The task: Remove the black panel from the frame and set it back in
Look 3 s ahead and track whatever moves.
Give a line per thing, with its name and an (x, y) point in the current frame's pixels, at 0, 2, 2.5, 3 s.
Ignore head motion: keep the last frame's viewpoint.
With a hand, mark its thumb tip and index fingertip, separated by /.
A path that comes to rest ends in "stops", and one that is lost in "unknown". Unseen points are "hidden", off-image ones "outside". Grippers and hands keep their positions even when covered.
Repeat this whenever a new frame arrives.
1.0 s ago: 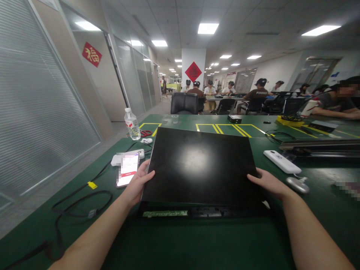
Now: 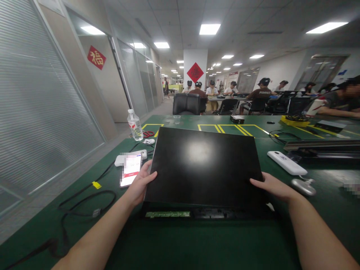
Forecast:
flat black display panel: (205, 164) hidden (280, 158) hidden
left hand: (160, 173)/(157, 160) (156, 179)/(158, 175) (153, 179)/(157, 175) (152, 179)/(156, 174)

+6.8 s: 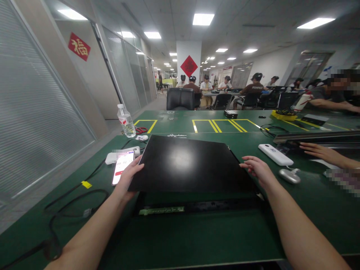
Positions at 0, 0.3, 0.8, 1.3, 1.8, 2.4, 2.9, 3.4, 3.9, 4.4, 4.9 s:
flat black display panel: (190, 160) (192, 163) (191, 163) (192, 165) (189, 168) (195, 171) (195, 171) (196, 170) (196, 169) (196, 171) (197, 173)
left hand: (147, 164)/(147, 155) (150, 166)/(150, 156) (147, 164)/(146, 155) (150, 167)/(149, 159) (144, 169)/(141, 162) (154, 174)/(150, 166) (155, 175)/(151, 169) (156, 170)/(152, 165) (153, 171)/(152, 162) (154, 174)/(155, 166) (154, 177)/(154, 170)
right hand: (245, 162)/(242, 159) (245, 162)/(243, 160) (245, 160)/(243, 159) (248, 159)/(244, 160) (244, 160)/(241, 161) (245, 164)/(244, 164) (242, 166)/(241, 168) stops

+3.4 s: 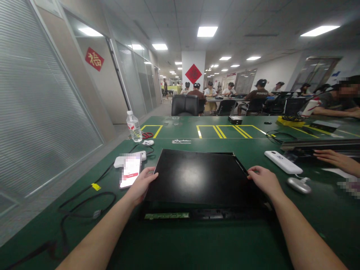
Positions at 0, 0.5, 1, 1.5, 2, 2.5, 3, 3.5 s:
left hand: (161, 174)/(158, 169) (159, 176)/(158, 167) (160, 179)/(160, 170) (160, 181)/(160, 175) (160, 183)/(160, 177) stops

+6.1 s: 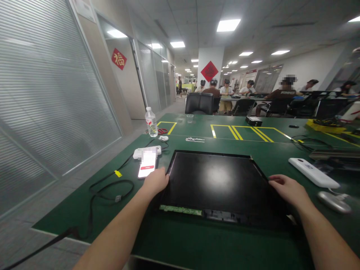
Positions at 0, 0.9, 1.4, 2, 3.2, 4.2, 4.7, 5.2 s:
flat black display panel: (217, 181) (221, 178) (218, 177) (217, 179) (216, 178) (215, 177) (216, 173) (222, 163)
left hand: (168, 175)/(165, 176) (170, 171)/(167, 173) (170, 170)/(168, 172) (171, 172)/(170, 167) (175, 168)/(169, 159) (174, 160)/(177, 160) (177, 165)/(177, 156) (172, 161)/(173, 155)
right hand: (271, 181)/(269, 180) (271, 184)/(266, 179) (270, 183)/(264, 176) (269, 183)/(264, 178) (268, 181)/(264, 177) (264, 180)/(260, 177) (263, 174)/(261, 176) (284, 167)/(267, 167)

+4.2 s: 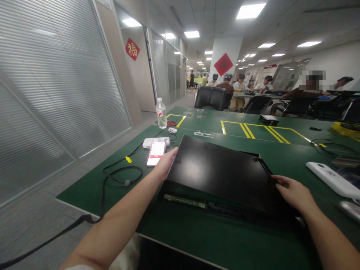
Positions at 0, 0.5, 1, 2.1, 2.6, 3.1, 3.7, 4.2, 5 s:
flat black display panel: (222, 173) (224, 169) (232, 159) hidden hidden (311, 166) (308, 165) (288, 157) (235, 160)
left hand: (182, 151)/(185, 151) (185, 156)/(185, 148) (181, 152)/(182, 146) (187, 169)/(190, 169) (186, 171)/(190, 170) (188, 170)/(190, 169) (189, 168)/(190, 168) (186, 161)/(186, 158) (177, 151)/(184, 146)
right hand: (276, 182)/(271, 178) (275, 175)/(272, 177) (303, 170)/(281, 168) unknown

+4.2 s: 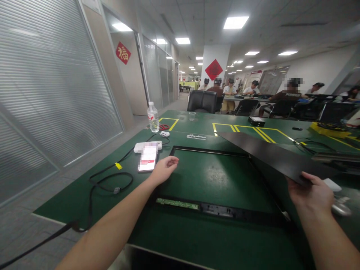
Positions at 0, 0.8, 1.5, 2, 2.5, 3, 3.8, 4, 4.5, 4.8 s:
flat black display panel: (273, 155) (225, 161) (207, 163) (209, 164) (209, 168) (211, 172) stops
left hand: (178, 165)/(178, 162) (168, 155)/(175, 150) (163, 151)/(166, 144) (163, 155)/(164, 148) (167, 158)/(166, 152) (173, 166)/(171, 158) (176, 167)/(175, 160) (176, 165)/(176, 160) (173, 163)/(176, 159) (173, 163)/(176, 161)
right hand: (299, 174)/(307, 169) (285, 174)/(276, 162) (270, 173)/(265, 168) (270, 172)/(267, 169) (271, 172)/(271, 172) (270, 173)/(271, 174) (264, 178)/(264, 180) stops

